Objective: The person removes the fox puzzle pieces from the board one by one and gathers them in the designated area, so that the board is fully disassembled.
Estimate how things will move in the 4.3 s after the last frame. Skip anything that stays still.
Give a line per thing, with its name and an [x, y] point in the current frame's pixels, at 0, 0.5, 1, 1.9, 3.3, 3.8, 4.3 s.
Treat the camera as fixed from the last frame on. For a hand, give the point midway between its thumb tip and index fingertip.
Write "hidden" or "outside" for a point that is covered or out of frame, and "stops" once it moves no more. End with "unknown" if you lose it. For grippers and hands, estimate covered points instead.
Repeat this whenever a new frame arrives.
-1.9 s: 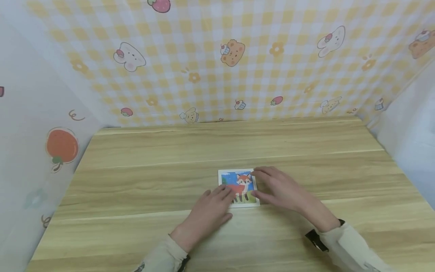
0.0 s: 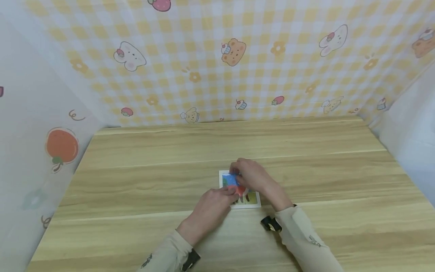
sky and treetop puzzle piece: [228, 179] [228, 179] [228, 179] [228, 179] [228, 179] [231, 176] [244, 171]
right hand: [231, 178] [231, 177] [231, 176] [231, 176] [231, 175] [234, 174] [246, 169]

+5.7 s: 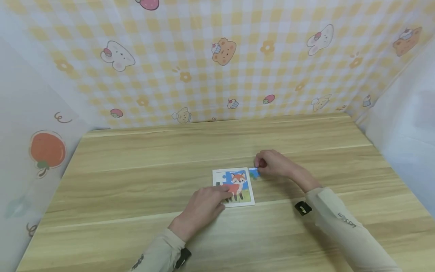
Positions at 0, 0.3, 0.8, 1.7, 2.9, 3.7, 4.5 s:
right hand: [256, 169] [255, 171] [255, 171] [255, 170] [256, 164] [234, 177] [233, 176]

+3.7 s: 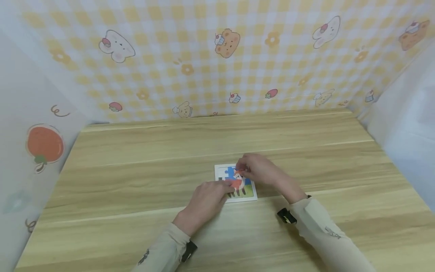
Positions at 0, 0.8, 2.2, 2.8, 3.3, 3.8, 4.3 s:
sky and fox ear puzzle piece: [233, 172] [233, 172] [241, 177] [255, 174] [273, 170] stops
right hand: [236, 173] [235, 171] [242, 176] [259, 173] [281, 167] [281, 164] [279, 162]

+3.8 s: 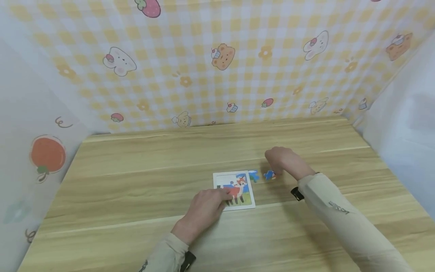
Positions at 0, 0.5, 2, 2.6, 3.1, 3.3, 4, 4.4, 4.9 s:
right hand: [278, 169] [276, 168] [269, 168] [259, 167] [242, 180] stops

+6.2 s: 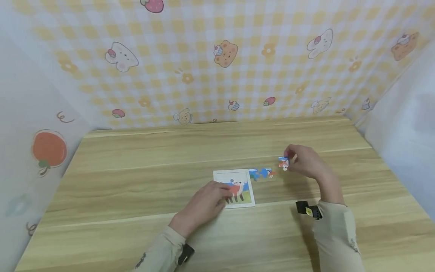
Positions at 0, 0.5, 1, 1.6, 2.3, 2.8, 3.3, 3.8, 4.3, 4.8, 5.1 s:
fox face puzzle piece: [283, 163] [285, 168] [285, 168] [286, 168] [286, 169] [285, 170] [281, 174] stops
left hand: [224, 200] [224, 199] [219, 188] [220, 193] [220, 197] [220, 197] [221, 197] [220, 192] [215, 189] stops
right hand: [286, 165] [287, 169] [287, 170] [286, 170] [287, 170] [286, 172] [283, 175] [285, 174] [283, 174] stops

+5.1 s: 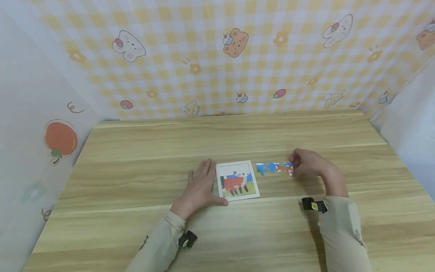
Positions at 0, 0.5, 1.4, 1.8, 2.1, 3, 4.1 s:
right hand: [291, 168] [280, 157] [229, 181] stops

